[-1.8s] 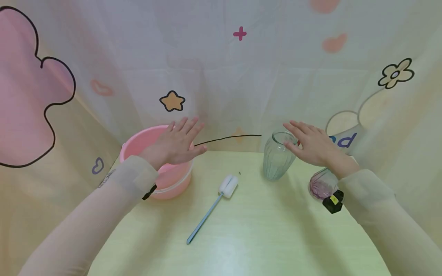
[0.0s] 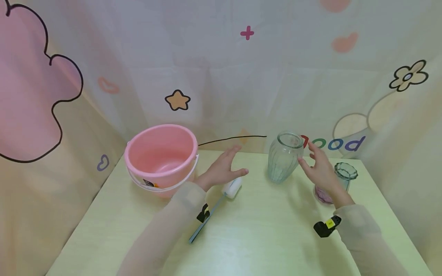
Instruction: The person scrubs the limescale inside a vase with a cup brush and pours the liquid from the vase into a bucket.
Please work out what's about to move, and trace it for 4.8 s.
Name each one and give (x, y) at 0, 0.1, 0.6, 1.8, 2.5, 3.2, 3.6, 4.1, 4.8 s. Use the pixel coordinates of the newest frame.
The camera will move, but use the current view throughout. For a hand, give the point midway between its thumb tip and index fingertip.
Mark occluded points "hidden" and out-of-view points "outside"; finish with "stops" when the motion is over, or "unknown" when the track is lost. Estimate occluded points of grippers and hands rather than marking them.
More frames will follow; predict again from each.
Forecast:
clear ribbed glass vase: (284, 158) (284, 158) (284, 158) (284, 158) (284, 157) (284, 157) (284, 157) (276, 165) (266, 179)
left hand: (244, 156) (246, 157) (260, 157) (271, 151) (275, 150) (276, 150) (275, 150) (269, 158) (258, 173)
right hand: (299, 149) (300, 149) (297, 154) (295, 154) (291, 152) (289, 152) (289, 152) (283, 159) (274, 174)

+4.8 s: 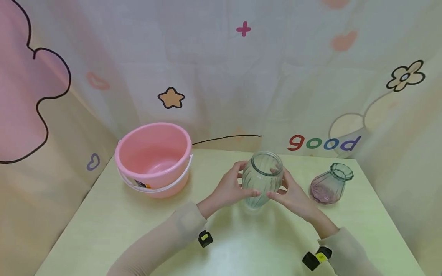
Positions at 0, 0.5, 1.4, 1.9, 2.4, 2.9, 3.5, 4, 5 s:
clear ribbed glass vase: (262, 180) (252, 188) (236, 202) stops
left hand: (254, 174) (244, 183) (229, 196) (227, 198) (227, 200) (227, 201) (226, 201) (218, 208) (207, 217)
right hand: (269, 175) (260, 183) (246, 196) (245, 197) stops

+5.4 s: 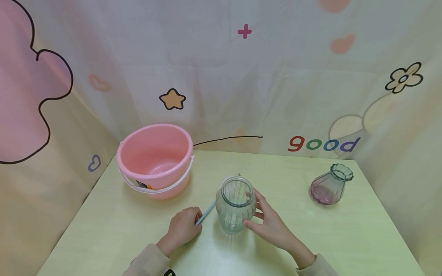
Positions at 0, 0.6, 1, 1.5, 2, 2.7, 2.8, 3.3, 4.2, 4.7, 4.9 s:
cup brush with blue handle and white sponge: (211, 208) (208, 200) (206, 195) (204, 188) (200, 181) (196, 184) (193, 183) (191, 189) stops
left hand: (203, 216) (201, 204) (200, 197) (197, 184) (196, 173) (198, 164) (197, 164) (197, 164) (193, 167) stops

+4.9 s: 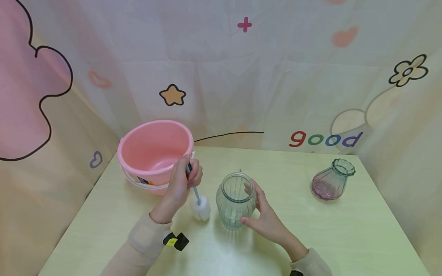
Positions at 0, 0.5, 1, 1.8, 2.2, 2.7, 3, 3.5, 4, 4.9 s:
cup brush with blue handle and white sponge: (194, 186) (192, 174) (191, 154) (204, 129) (221, 132) (241, 141) (243, 150) (241, 159) (239, 170) (234, 182)
left hand: (193, 165) (192, 152) (193, 127) (206, 89) (223, 91) (246, 105) (251, 114) (250, 127) (247, 140) (241, 155)

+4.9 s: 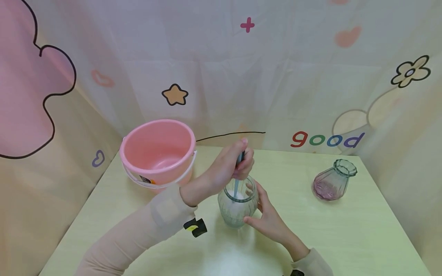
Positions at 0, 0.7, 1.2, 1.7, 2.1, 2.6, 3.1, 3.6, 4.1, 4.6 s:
cup brush with blue handle and white sponge: (237, 181) (236, 189) (237, 194) (238, 197) (238, 197) (238, 189) (239, 180) (239, 181) (242, 193) (242, 195)
left hand: (244, 154) (243, 166) (245, 172) (245, 177) (245, 177) (247, 167) (247, 154) (246, 155) (251, 171) (251, 174)

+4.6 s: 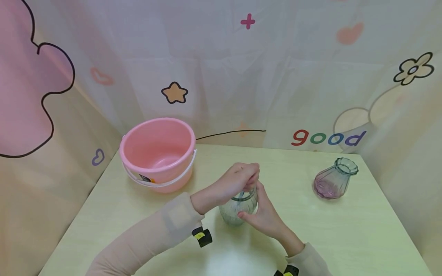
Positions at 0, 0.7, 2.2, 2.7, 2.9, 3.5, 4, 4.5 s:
cup brush with blue handle and white sponge: (242, 195) (242, 180) (238, 193) (239, 189) stops
left hand: (251, 173) (250, 155) (247, 170) (247, 166) (246, 164) stops

